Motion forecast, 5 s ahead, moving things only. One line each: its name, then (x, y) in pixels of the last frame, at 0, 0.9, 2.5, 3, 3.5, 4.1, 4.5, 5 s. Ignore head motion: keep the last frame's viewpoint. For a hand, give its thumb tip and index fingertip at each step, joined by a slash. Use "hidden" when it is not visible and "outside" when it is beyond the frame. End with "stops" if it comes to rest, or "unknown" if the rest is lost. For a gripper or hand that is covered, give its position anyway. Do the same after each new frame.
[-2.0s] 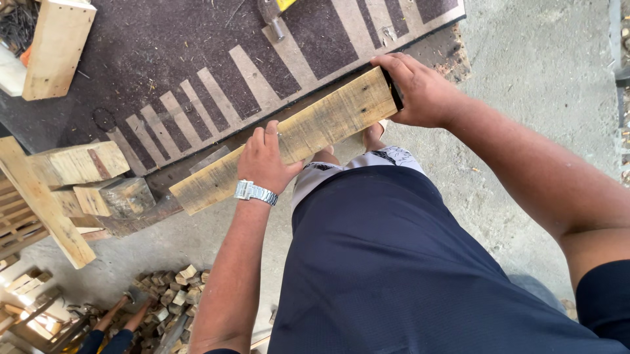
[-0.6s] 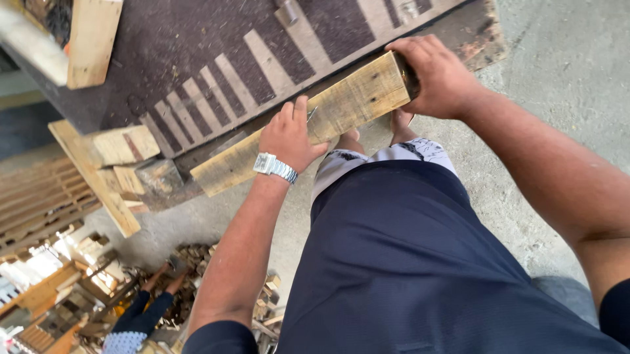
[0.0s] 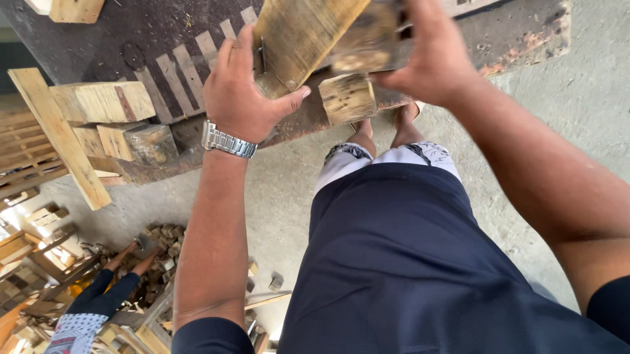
long wooden plank: (300, 34) (346, 85) (333, 89) stops
yellow-handled claw hammer: outside outside outside outside (424, 24) (570, 113) (500, 133) (470, 132)
weathered wooden block: (364, 41) (455, 77) (478, 52) hidden hidden hidden hidden (472, 66)
bunch of dark nails: (262, 55) (334, 70) hidden hidden (354, 106) (377, 118) (415, 67) (399, 63)
left hand: (306, 92)/(246, 21) (348, 118)/(331, 48) (416, 102)/(406, 31) (426, 85)/(410, 31) (349, 78)/(363, 85) (390, 101)/(398, 111) (436, 70)/(444, 69) (398, 62)/(401, 54)
right hand: (372, 74)/outside (453, 87)/(469, 38) (441, 85)/(451, 17) unknown

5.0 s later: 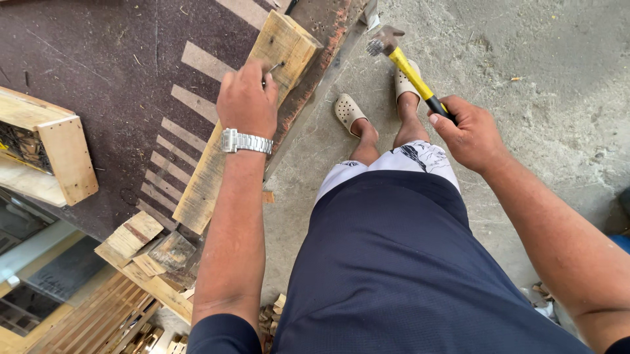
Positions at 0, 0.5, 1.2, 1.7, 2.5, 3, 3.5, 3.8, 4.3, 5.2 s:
long wooden plank: (231, 126) (231, 126) (237, 129) (244, 122) (244, 122) (244, 122) (244, 122) (244, 122) (234, 128) (242, 129)
yellow-handled claw hammer: (411, 75) (401, 61) (384, 54) (342, 74) (404, 44) (413, 47) (418, 50) (413, 50) (394, 59) (330, 74)
bunch of dark nails: (270, 75) (254, 79) hidden hidden hidden (216, 111) (184, 107) (192, 87) hidden hidden
left hand: (268, 75)/(265, 68) (270, 63)/(270, 62) (297, 52)/(293, 45) (298, 53)/(293, 53) (311, 71)/(267, 32) (230, 103)/(222, 101) (166, 89)/(174, 88) (170, 59)/(181, 55) (302, 80)/(255, 28) (313, 68)/(259, 19)
right hand: (434, 118)/(435, 113) (426, 109)/(432, 96) (417, 108)/(423, 78) (390, 106)/(388, 80) (429, 97)/(434, 77) (438, 99)/(444, 80) (438, 100)/(441, 81) (434, 101)/(436, 82) (413, 107)/(411, 93) (393, 104)/(395, 81)

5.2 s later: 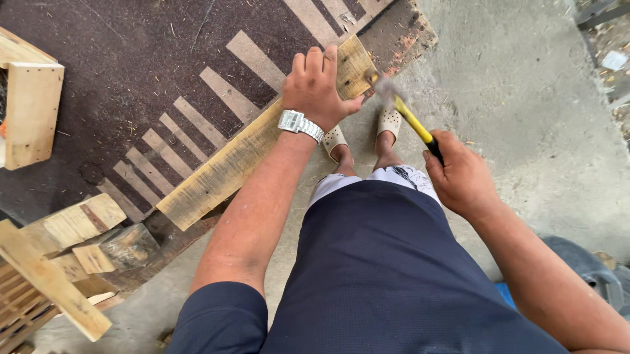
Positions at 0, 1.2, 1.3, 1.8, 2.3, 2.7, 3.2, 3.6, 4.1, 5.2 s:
long wooden plank: (264, 136) (265, 140) (265, 142) (266, 141) (262, 141) (261, 144) (257, 145) (257, 145) (236, 164) (213, 194)
yellow-handled claw hammer: (412, 120) (415, 120) (429, 104) (555, 163) (410, 115) (415, 109) (444, 79) (321, 58) (202, 96) (202, 96)
dark wooden block: hidden hidden hidden hidden hidden hidden hidden hidden (228, 193) (209, 208)
left hand: (361, 102)/(332, 46) (367, 100)/(337, 45) (366, 99)/(338, 45) (368, 99)/(340, 43) (368, 98)/(340, 40) (367, 93)/(337, 42) (277, 51)/(283, 55) (207, 211)/(206, 205) (248, 209)/(214, 214) (232, 212)/(188, 184)
right hand: (431, 154)/(437, 136) (444, 150)/(450, 153) (442, 151)/(450, 152) (450, 154)/(459, 149) (425, 151)/(438, 145) (422, 144)/(432, 143) (447, 122)/(450, 123) (370, 71)/(360, 49) (251, 164)/(205, 140) (238, 207)/(188, 181)

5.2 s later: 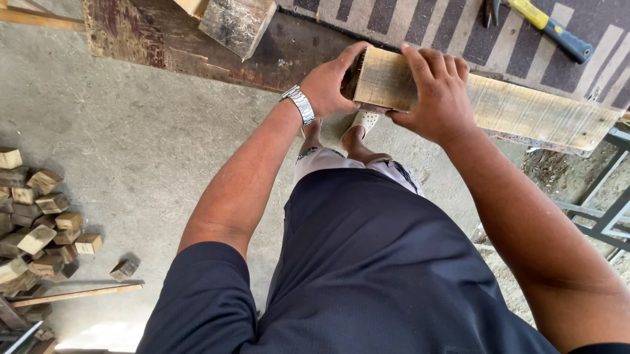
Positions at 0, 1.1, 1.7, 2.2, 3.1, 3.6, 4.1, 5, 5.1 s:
yellow-handled claw hammer: (529, 12) (529, 12) (529, 12) (529, 12) (529, 12) hidden hidden (392, 193) (390, 195)
bunch of dark nails: hidden hidden hidden hidden (316, 80) (289, 168) (322, 153) hidden hidden
left hand: (355, 108)/(368, 40) (365, 115)/(373, 45) (365, 115)/(373, 45) (363, 113)/(373, 44) (326, 86)/(334, 63) (288, 152)/(298, 155) (319, 131)/(330, 135) (322, 71)/(337, 73) (325, 73)/(333, 76)

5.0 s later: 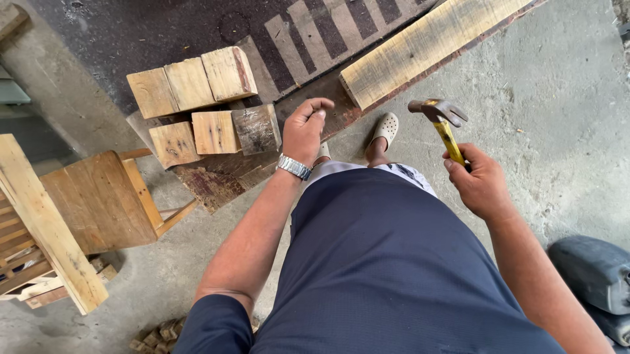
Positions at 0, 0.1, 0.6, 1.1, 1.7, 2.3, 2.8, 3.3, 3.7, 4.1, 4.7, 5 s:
long wooden plank: (443, 34) (443, 34) (443, 34) (443, 34) (443, 34) (443, 34) (392, 74) (388, 73) (386, 78) (378, 81) (373, 82) (373, 83)
yellow-handled claw hammer: (450, 143) (449, 147) (428, 149) (422, 119) (411, 101) (441, 103) (444, 114) (445, 111) (436, 132) (432, 122) (426, 113) (426, 111)
dark wooden block: (348, 91) (348, 91) hidden hidden hidden hidden (347, 104) stops
left hand: (322, 112)/(332, 103) (324, 112)/(331, 109) (352, 77)/(361, 78) (375, 77)/(373, 74) (373, 80)/(371, 79) (372, 83)/(368, 55) (365, 115)/(346, 64) (362, 116)/(344, 64) stops
right hand: (449, 163)/(447, 157) (447, 166)/(446, 162) (426, 173)/(426, 166) (420, 149)/(419, 134) (411, 133)/(416, 124) (427, 135)/(429, 130) (422, 137)/(426, 136) (422, 136)/(425, 134) (411, 156)/(404, 160) (408, 145)/(401, 150) (407, 137)/(401, 139) (408, 136)/(402, 140)

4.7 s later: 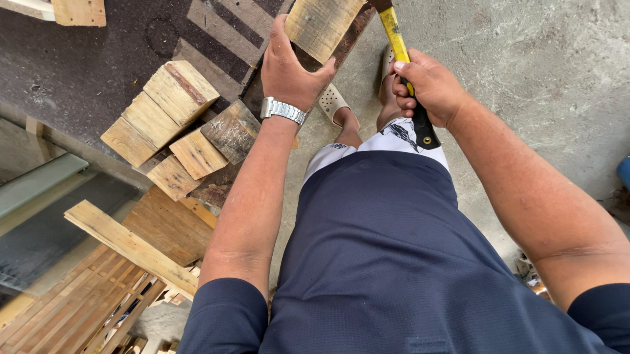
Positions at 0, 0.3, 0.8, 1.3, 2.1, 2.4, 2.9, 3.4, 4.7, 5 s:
long wooden plank: (325, 20) (325, 20) (326, 24) (325, 24) (332, 23) (333, 22) (335, 20) (335, 17) (338, 24) (339, 15)
yellow-handled claw hammer: (394, 36) (395, 35) (429, 40) (400, 42) (404, 40) (404, 40) (403, 42) (403, 42) (405, 60) (408, 62)
dark wooden block: (305, 59) (307, 59) (313, 56) (316, 52) (321, 51) (321, 50) (320, 51) (314, 50) (315, 59) (316, 58)
left hand: (332, 60)/(284, 12) (332, 61)/(285, 12) (341, 58)/(289, 13) (344, 60)/(292, 16) (346, 57)/(295, 19) (345, 59)/(295, 19) (348, 58)/(294, 19) (356, 62)/(292, 17) (348, 59)/(294, 19) (345, 61)/(293, 19)
right hand: (398, 65)/(393, 71) (400, 63)/(394, 70) (427, 71)/(428, 76) (408, 65)/(417, 62) (412, 65)/(419, 62) (412, 65)/(419, 64) (411, 67)/(418, 64) (411, 66)/(419, 64) (412, 88)/(416, 91) (420, 95)/(420, 84)

